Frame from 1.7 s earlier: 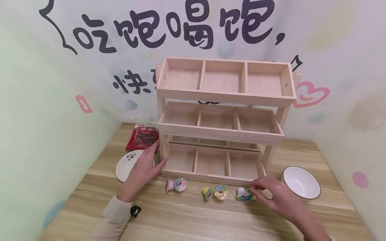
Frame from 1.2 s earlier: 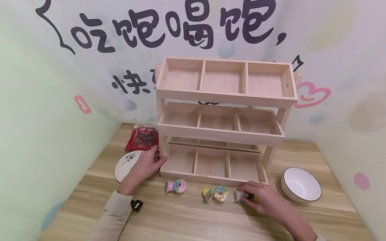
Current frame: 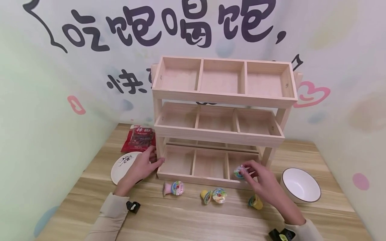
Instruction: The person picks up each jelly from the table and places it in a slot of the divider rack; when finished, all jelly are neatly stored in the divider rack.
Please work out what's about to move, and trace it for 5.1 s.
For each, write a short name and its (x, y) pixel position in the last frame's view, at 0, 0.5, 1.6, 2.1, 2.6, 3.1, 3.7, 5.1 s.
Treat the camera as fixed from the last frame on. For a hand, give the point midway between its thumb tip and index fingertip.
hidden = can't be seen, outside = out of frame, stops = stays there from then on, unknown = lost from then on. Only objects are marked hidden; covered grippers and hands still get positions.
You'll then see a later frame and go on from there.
yellow jelly cup: (256, 203) (256, 203) (256, 203) (256, 203) (252, 202) (248, 201) (249, 181) (247, 170)
right hand: (239, 170) (234, 166) (237, 160) (248, 188) (247, 201) (245, 196) (247, 177) (243, 169)

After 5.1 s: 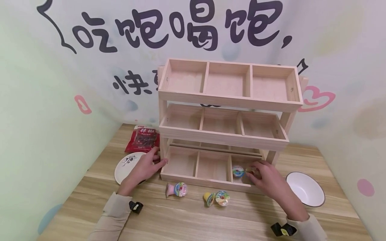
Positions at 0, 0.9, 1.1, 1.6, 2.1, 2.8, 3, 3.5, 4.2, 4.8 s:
orange jelly cup: (223, 198) (223, 198) (223, 198) (223, 198) (223, 198) (223, 198) (223, 198) (225, 189) (223, 172) (222, 170)
right hand: (247, 171) (245, 172) (245, 173) (245, 171) (219, 196) (219, 202) (219, 201) (221, 192) (219, 173) (217, 170)

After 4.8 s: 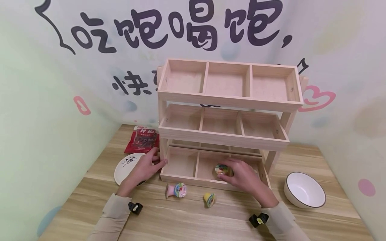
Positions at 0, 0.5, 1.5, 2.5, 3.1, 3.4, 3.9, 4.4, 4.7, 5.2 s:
yellow jelly cup: (209, 199) (209, 199) (209, 199) (209, 199) (209, 200) (211, 203) (210, 199) (210, 199) (210, 198) (210, 190)
right hand: (217, 171) (217, 172) (218, 171) (209, 198) (208, 198) (208, 197) (206, 200) (206, 201) (205, 199) (206, 192)

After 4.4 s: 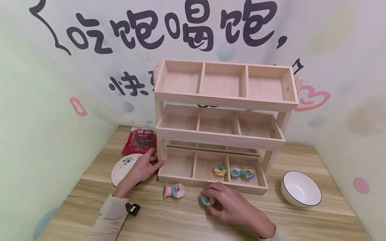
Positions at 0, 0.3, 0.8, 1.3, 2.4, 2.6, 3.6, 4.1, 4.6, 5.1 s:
yellow jelly cup: (207, 199) (207, 197) (207, 190) (208, 170) stops
right hand: (203, 201) (202, 199) (203, 192) (203, 172) (203, 169) (204, 170) (205, 171) (201, 172) (181, 187) (175, 196)

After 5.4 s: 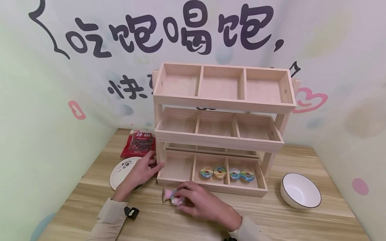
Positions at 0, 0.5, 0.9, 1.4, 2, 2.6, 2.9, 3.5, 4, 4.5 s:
pink jelly cup: (177, 199) (179, 200) (180, 206) (180, 192) (184, 173) (184, 170) stops
right hand: (175, 202) (177, 204) (176, 208) (181, 197) (182, 180) (181, 172) (182, 174) (181, 171) stops

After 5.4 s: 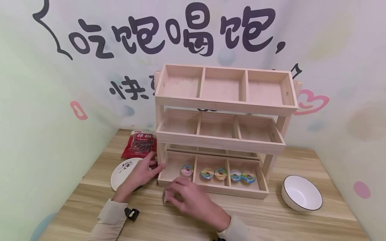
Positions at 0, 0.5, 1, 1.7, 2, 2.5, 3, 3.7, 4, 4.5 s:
pink jelly cup: (166, 196) (168, 199) (170, 200) (171, 204) (172, 203) (173, 193) (179, 175) (175, 169) stops
right hand: (167, 193) (165, 201) (169, 204) (167, 205) (167, 205) (168, 195) (174, 176) (172, 170) stops

